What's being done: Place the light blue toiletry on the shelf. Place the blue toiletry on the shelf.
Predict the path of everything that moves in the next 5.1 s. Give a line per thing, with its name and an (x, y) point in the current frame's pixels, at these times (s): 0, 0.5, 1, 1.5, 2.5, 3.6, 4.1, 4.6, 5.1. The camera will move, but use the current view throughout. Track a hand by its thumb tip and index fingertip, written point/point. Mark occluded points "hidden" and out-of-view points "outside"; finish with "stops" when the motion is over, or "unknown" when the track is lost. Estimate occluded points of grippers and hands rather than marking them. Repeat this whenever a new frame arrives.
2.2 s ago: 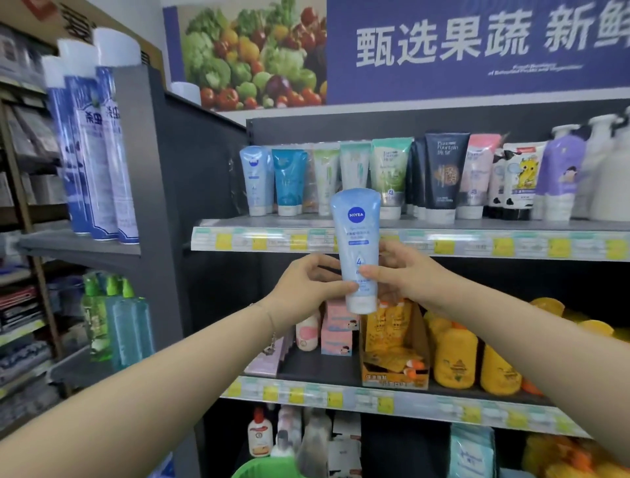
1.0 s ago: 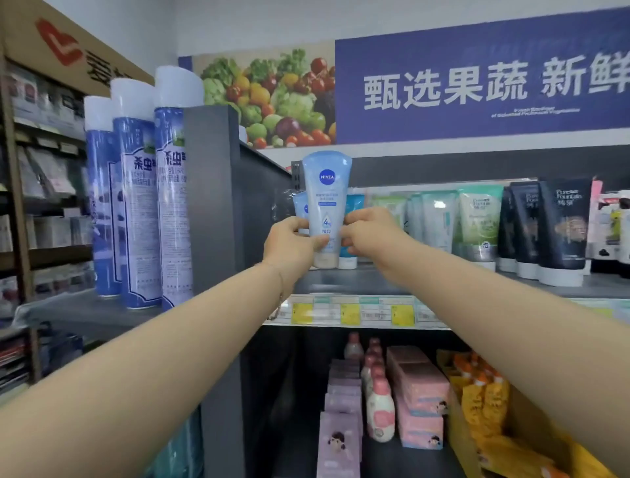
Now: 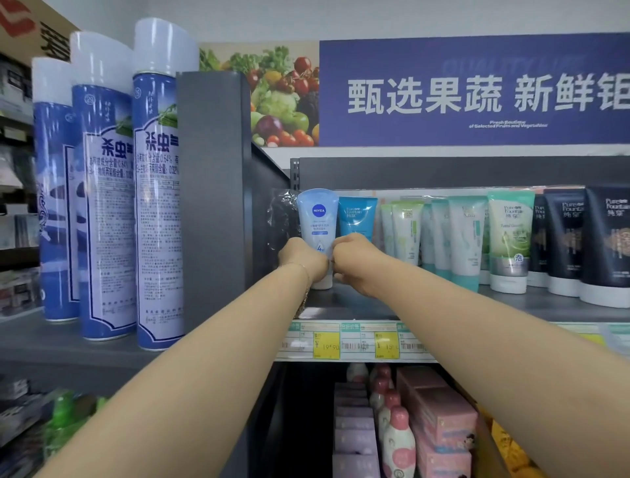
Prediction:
left hand: (332, 258)/(314, 250) (325, 257)/(301, 242) (394, 288)/(392, 269) (530, 433)/(524, 414) outside unknown
right hand: (328, 260)/(321, 250) (342, 258)/(328, 249) (405, 264)/(409, 262) (544, 430)/(540, 419) outside unknown

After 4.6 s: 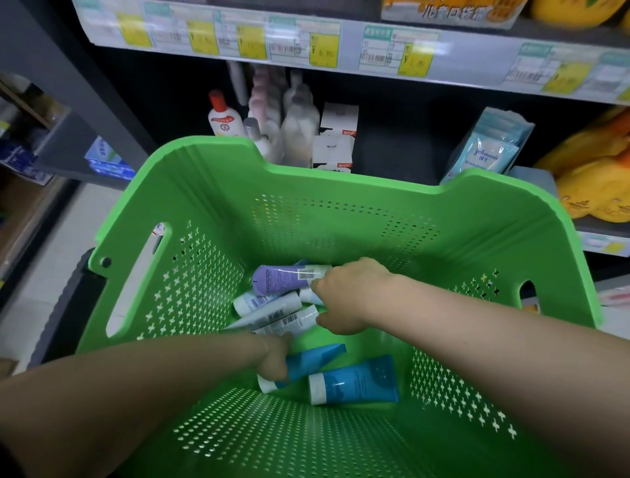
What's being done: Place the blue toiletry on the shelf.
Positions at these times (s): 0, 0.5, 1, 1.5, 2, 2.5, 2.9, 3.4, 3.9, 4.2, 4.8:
blue tube with white cap: (303, 365) (311, 356) (311, 356) (323, 343) (327, 288) (323, 189) (256, 3) hidden hidden hidden hidden
left hand: (288, 376)/(286, 344) (295, 370)/(289, 346) (299, 369)/(291, 348) (305, 359)/(303, 333) (293, 313)/(303, 281) (343, 236)/(323, 162) (301, 112)/(293, 39) outside unknown
right hand: (318, 306)/(317, 290) (319, 301)/(319, 289) (316, 298)/(319, 287) (318, 293)/(320, 277) (337, 283)/(331, 260) (304, 151)/(309, 143) outside outside unknown

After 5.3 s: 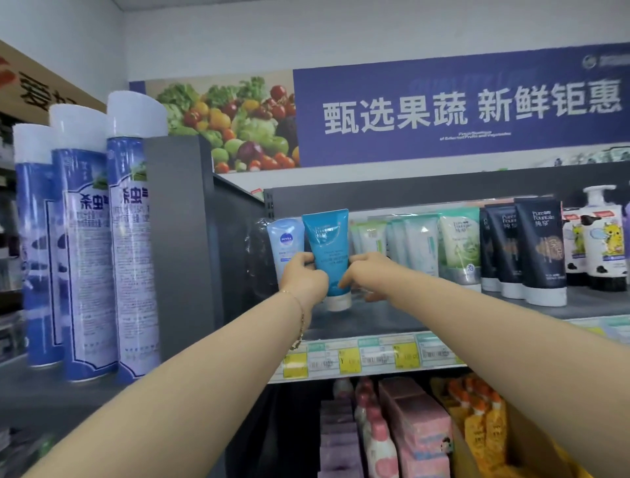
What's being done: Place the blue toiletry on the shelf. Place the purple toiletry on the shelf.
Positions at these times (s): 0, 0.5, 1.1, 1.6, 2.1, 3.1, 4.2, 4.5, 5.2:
left hand: (319, 277)/(325, 256) (326, 281)/(331, 263) (332, 285)/(331, 271) (337, 282)/(340, 271) (434, 335)/(432, 317) outside outside outside outside
right hand: (340, 284)/(334, 273) (331, 288)/(328, 278) (330, 291)/(328, 277) (362, 282)/(362, 270) (436, 331)/(437, 319) outside outside outside outside

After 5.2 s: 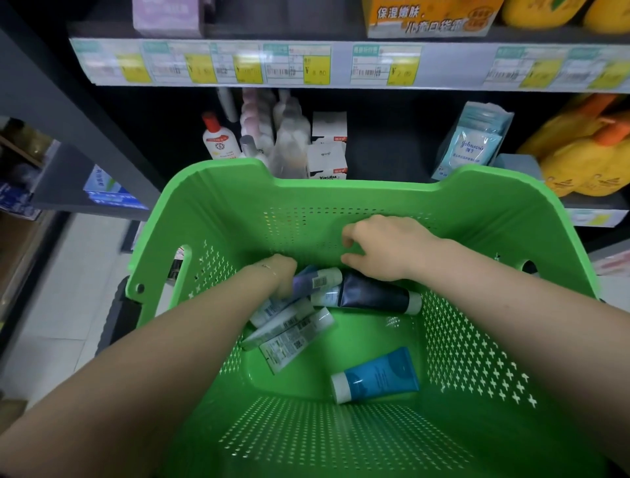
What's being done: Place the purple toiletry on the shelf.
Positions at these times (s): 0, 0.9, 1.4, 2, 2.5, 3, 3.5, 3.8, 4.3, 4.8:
purple tube with white cap: (308, 282) (320, 268) (328, 239) (311, 109) outside hidden hidden hidden hidden hidden
left hand: (283, 293)/(285, 285) (314, 250)/(312, 241) (329, 212)/(325, 195) (346, 134)/(312, 101) outside unknown
right hand: (340, 252)/(347, 242) (347, 261)/(347, 241) (328, 266)/(317, 231) (303, 179)/(307, 140) outside outside unknown

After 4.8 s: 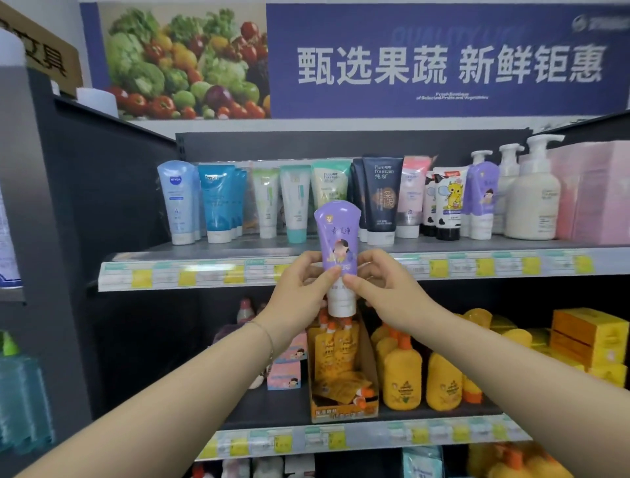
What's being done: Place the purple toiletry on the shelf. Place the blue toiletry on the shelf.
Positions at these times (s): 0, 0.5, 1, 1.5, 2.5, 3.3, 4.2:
purple tube with white cap: (340, 256) (400, 214) (469, 184) (485, 196) stops
left hand: (338, 264)/(341, 256) (414, 223)/(411, 216) (490, 195)/(473, 189) (505, 204)/(493, 202) (494, 219)/(493, 211) (358, 322)/(349, 319) outside
right hand: (342, 272)/(345, 264) (415, 229)/(414, 222) (488, 198)/(487, 196) (502, 207)/(497, 209) (497, 225)/(492, 216) (365, 324)/(368, 325) outside

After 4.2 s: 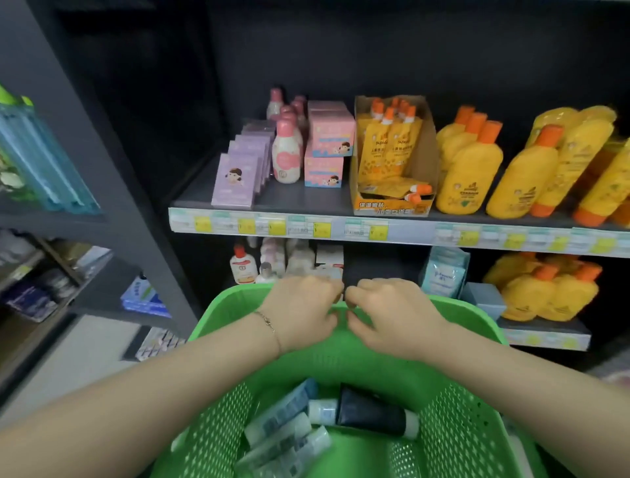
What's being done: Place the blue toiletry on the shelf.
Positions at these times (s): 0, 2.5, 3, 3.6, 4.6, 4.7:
blue tube with white cap: hidden hidden (364, 412) (355, 278) (326, 13) outside

